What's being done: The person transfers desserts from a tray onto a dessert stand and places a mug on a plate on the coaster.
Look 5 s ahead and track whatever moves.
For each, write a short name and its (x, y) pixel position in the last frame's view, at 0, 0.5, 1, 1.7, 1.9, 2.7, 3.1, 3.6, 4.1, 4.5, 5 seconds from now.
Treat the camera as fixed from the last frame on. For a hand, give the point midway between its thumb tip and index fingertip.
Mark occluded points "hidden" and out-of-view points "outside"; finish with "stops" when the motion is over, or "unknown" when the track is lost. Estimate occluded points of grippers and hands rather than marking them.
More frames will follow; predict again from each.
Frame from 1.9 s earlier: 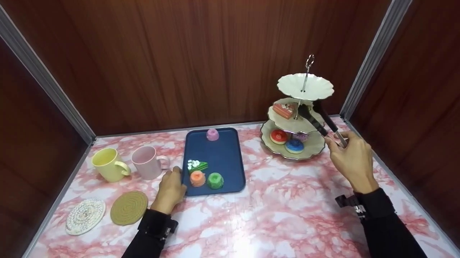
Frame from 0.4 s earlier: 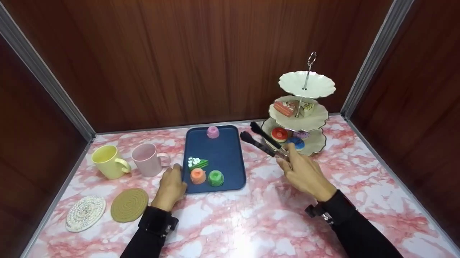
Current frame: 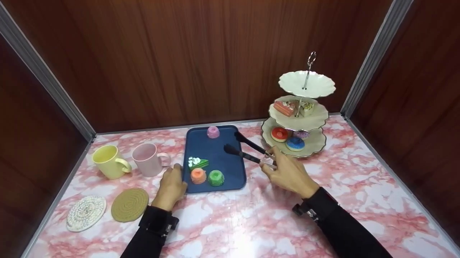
black-tipped metal tongs: (252, 151) (242, 158) (233, 160) (226, 164) (226, 164) (229, 162) (234, 159) (238, 156) (249, 151) (263, 146) (287, 138)
green layered cake slice: (198, 163) (198, 163) (198, 163) (196, 163) (195, 163) (198, 159) (203, 154) (207, 150) (216, 143) (229, 136) (252, 125)
right hand: (268, 158) (255, 160) (244, 162) (236, 166) (235, 166) (240, 162) (246, 159) (250, 158) (261, 154) (275, 152) (300, 143)

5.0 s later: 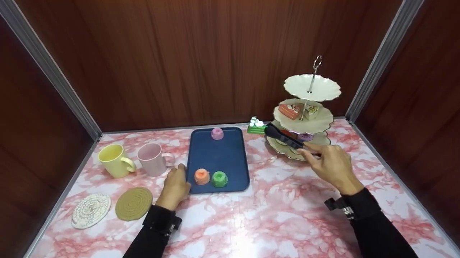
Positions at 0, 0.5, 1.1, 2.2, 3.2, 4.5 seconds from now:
black-tipped metal tongs: (291, 140) (313, 133) (328, 133) (333, 133) (314, 136) (263, 149)
green layered cake slice: (257, 127) (279, 117) (293, 119) (299, 123) stops
right hand: (304, 146) (326, 139) (342, 139) (347, 139) (326, 140) (276, 152)

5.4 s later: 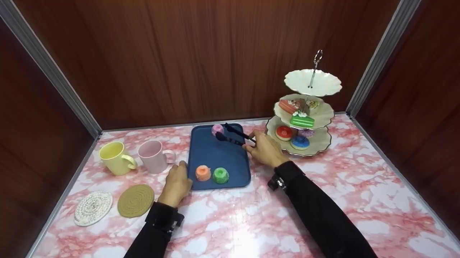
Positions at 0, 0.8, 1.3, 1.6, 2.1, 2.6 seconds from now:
black-tipped metal tongs: (236, 137) (233, 136) (234, 137) (237, 133) (246, 125) (263, 113)
small pink round cake: (217, 130) (217, 130) (217, 130) (221, 126) (227, 114) (242, 98)
right hand: (251, 140) (246, 140) (248, 140) (251, 138) (261, 132) (278, 121)

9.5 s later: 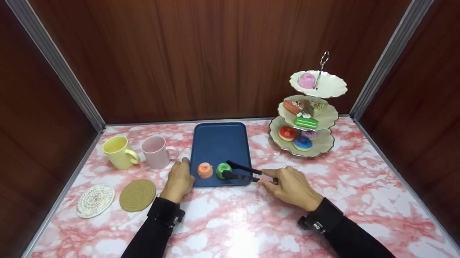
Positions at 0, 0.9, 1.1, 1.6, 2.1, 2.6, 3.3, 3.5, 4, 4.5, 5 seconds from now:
black-tipped metal tongs: (250, 173) (274, 145) (281, 139) (295, 126) (313, 111) (330, 100) (345, 95) (348, 95) (343, 91) (343, 92) (341, 97)
small green round cake: (224, 171) (246, 134) (254, 126) (269, 109) (290, 90) (311, 79) (329, 77) (331, 78) (328, 75) (325, 82) (325, 82)
right hand: (264, 175) (288, 151) (296, 145) (309, 135) (327, 121) (343, 111) (358, 103) (360, 102) (353, 96) (353, 99) (351, 106)

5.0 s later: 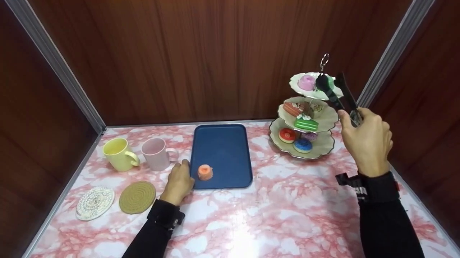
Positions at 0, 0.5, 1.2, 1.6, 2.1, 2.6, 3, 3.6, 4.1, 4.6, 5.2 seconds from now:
black-tipped metal tongs: (341, 100) (330, 106) (303, 115) (283, 128) (264, 143) (249, 160) (239, 168) (230, 172) (229, 174) (230, 173) (236, 168)
small orange round cake: (205, 172) (205, 172) (205, 172) (205, 172) (205, 172) (205, 172) (205, 172) (205, 172) (204, 172) (207, 170) (213, 164)
right hand: (351, 109) (340, 117) (315, 128) (298, 137) (280, 150) (263, 163) (253, 169) (243, 173) (242, 174) (243, 175) (249, 172)

